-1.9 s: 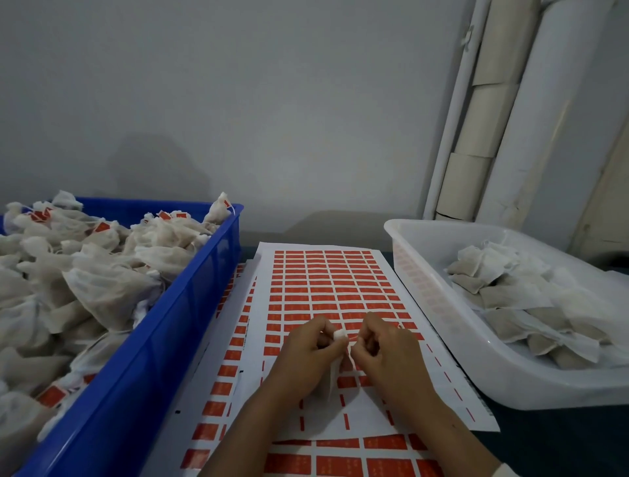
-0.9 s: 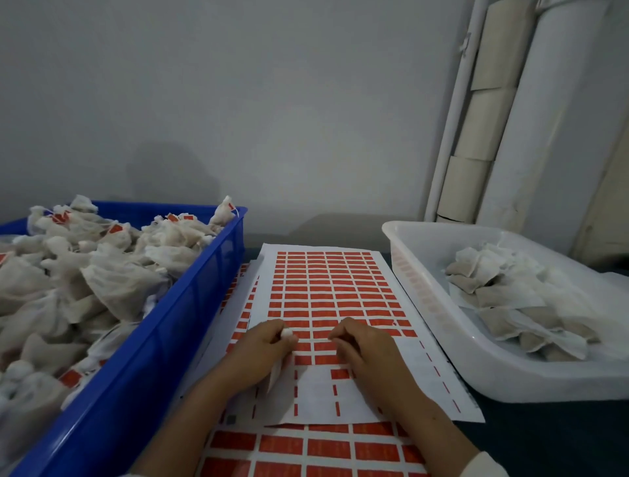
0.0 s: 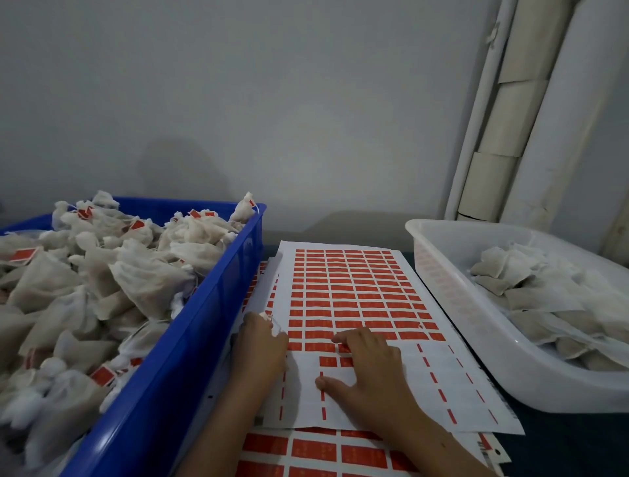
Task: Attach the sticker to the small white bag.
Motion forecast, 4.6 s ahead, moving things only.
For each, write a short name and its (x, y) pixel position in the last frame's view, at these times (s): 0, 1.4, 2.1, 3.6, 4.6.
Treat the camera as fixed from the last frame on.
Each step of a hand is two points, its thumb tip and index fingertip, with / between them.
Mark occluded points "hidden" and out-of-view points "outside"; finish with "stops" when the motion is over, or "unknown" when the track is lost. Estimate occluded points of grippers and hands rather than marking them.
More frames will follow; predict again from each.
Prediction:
small white drawstring bag: (269, 323) (289, 335) (290, 332) (294, 331) (262, 321)
sheet of red stickers: (354, 310) (364, 310) stops
left hand: (276, 329)/(263, 320) (309, 339)/(303, 332) (328, 338)/(306, 326) (328, 334)/(306, 323) (300, 326)/(264, 320)
right hand: (309, 372)/(328, 332) (320, 359)/(333, 328) (322, 348)/(327, 342) (343, 332)/(341, 337) (386, 321)/(383, 322)

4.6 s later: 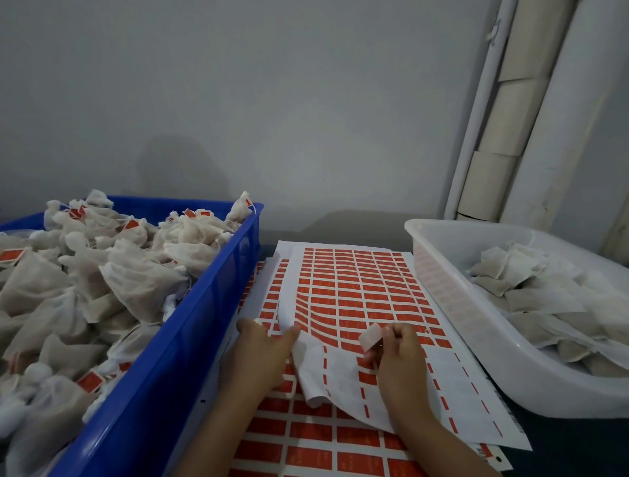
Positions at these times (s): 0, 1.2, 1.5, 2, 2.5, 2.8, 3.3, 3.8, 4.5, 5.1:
small white drawstring bag: (258, 324) (317, 385) (323, 381) (316, 397) (320, 395) stops
red sticker: (371, 337) (343, 311) (358, 308) (390, 306) (358, 330) (356, 330) (354, 331) (355, 330) (341, 325) (349, 332)
sheet of red stickers: (362, 313) (348, 308) stops
left hand: (296, 328)/(260, 322) (316, 319)/(329, 338) (336, 330)/(344, 351) (337, 326)/(341, 329) (339, 327)/(342, 325) (343, 329)/(344, 326) (347, 332)/(347, 327) (342, 328)/(347, 327) (334, 322)/(338, 326) (344, 329)/(347, 333)
right hand: (385, 323)/(381, 324) (339, 335)/(333, 331) (352, 330)/(349, 328) (399, 308)/(403, 293) (365, 326)/(366, 325) (363, 329)/(363, 329) (362, 328)/(364, 329) (358, 329)/(363, 331) (367, 325)/(359, 322) (364, 326)/(359, 335)

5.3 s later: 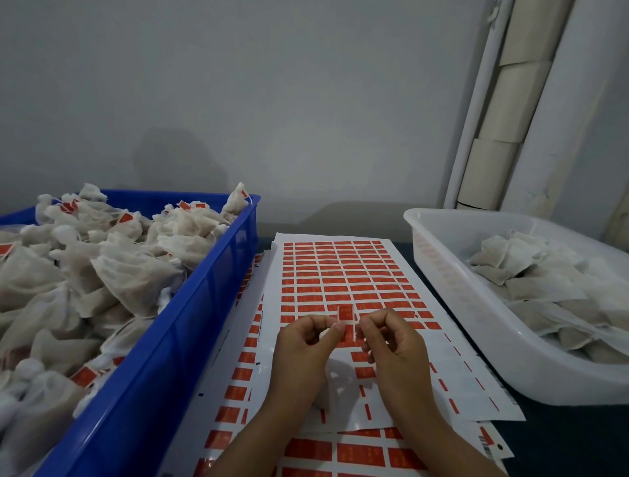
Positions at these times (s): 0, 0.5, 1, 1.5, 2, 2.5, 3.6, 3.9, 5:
red sticker: (346, 322) (342, 321) (353, 327) (352, 328) (357, 324) (351, 324) (359, 329) stops
left hand: (341, 318)/(344, 321) (335, 316)/(339, 317) (341, 319)/(347, 320) (331, 308)/(346, 327) (345, 314)/(351, 323) (343, 318)/(346, 327) (354, 326)/(356, 331) (353, 326)/(356, 329) (355, 328)/(354, 335)
right hand: (362, 316)/(357, 324) (371, 315)/(363, 321) (356, 322)/(356, 322) (369, 313)/(365, 317) (367, 320)/(365, 304) (368, 314)/(361, 321) (360, 320)/(362, 324) (356, 322)/(360, 324) (354, 320)/(357, 334)

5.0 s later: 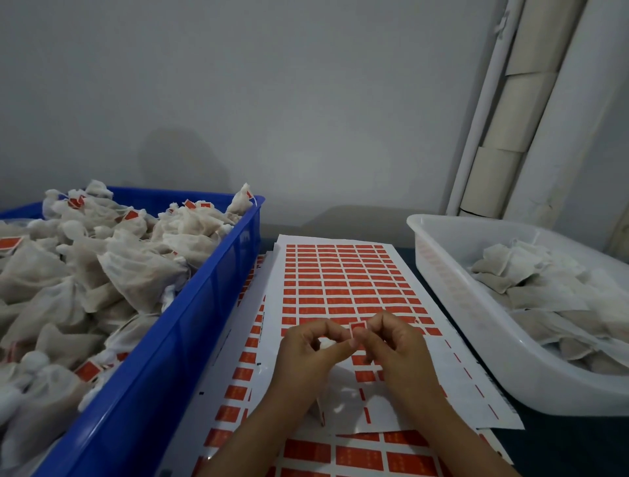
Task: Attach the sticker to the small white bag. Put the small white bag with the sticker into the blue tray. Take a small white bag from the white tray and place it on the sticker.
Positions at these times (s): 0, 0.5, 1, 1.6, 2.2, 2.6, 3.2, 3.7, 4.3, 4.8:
small white drawstring bag: (318, 401) (318, 396) (318, 381) (312, 332) (169, 207) hidden hidden hidden hidden hidden
red sticker: (359, 331) (356, 335) (366, 342) hidden hidden hidden hidden hidden hidden hidden
left hand: (356, 331)/(355, 338) (355, 336)/(358, 343) (326, 397)/(325, 366) (317, 337)/(316, 332) (165, 198)/(164, 215) (166, 212)/(128, 201) (368, 272)/(363, 278) (379, 320)/(371, 324) (386, 316)/(375, 317) (387, 312)/(377, 316)
right hand: (356, 323)/(358, 338) (357, 326)/(350, 343) (375, 318)/(356, 333) (365, 321)/(356, 359) (367, 324)/(360, 365) (360, 318)/(354, 359) (387, 311)/(374, 322) (414, 272)/(411, 268) (507, 241)/(496, 245) (497, 251)/(507, 251)

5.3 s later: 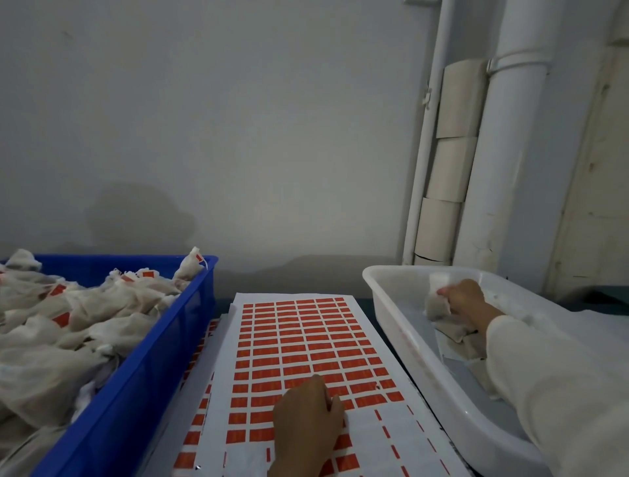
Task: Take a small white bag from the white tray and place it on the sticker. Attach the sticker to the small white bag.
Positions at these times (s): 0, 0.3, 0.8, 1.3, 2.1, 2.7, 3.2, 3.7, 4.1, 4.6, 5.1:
small white drawstring bag: (438, 298) (428, 255) (375, 349) (309, 401) (304, 424) (298, 434) (285, 437) (287, 440) (298, 447) (298, 445) (303, 446)
left hand: (344, 380)/(335, 385) (341, 380)/(333, 387) (302, 335)/(320, 352) (292, 383)/(292, 387) (338, 407)/(314, 393) (308, 387)/(308, 392) (299, 387)/(290, 384) (301, 392)/(293, 395) (316, 400)/(312, 399) (315, 395)/(308, 394) (318, 407)/(320, 417)
right hand: (439, 291)/(450, 296) (440, 253)/(442, 248) (391, 344)/(386, 339) (327, 388)/(323, 375) (327, 387)/(328, 392) (318, 405)/(329, 414) (337, 389)/(347, 388) (340, 397)/(346, 395) (293, 422)/(305, 393) (319, 418)/(314, 415) (329, 404)/(331, 410)

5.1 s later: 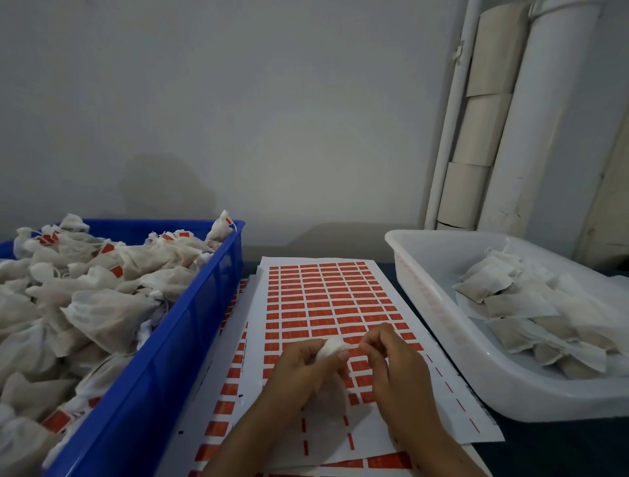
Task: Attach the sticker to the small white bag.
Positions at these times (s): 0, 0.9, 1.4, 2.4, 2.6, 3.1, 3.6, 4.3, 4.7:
small white drawstring bag: (332, 379) (337, 364) (344, 374) (336, 382) (336, 383) (336, 386) (341, 383) stops
left hand: (346, 345)/(347, 357) (340, 339)/(346, 337) (340, 348)/(345, 333) (345, 347)/(342, 336) (341, 343)/(334, 341) (343, 350)/(337, 348) (347, 356)/(348, 349) (345, 349)/(339, 340) (349, 352)/(342, 340)
right hand: (355, 345)/(357, 350) (349, 351)/(345, 349) (346, 350)/(344, 349) (349, 348)/(349, 361) (353, 349)/(352, 361) (343, 354)/(335, 360) (347, 355)/(343, 359) (342, 355)/(339, 360) (348, 347)/(340, 327)

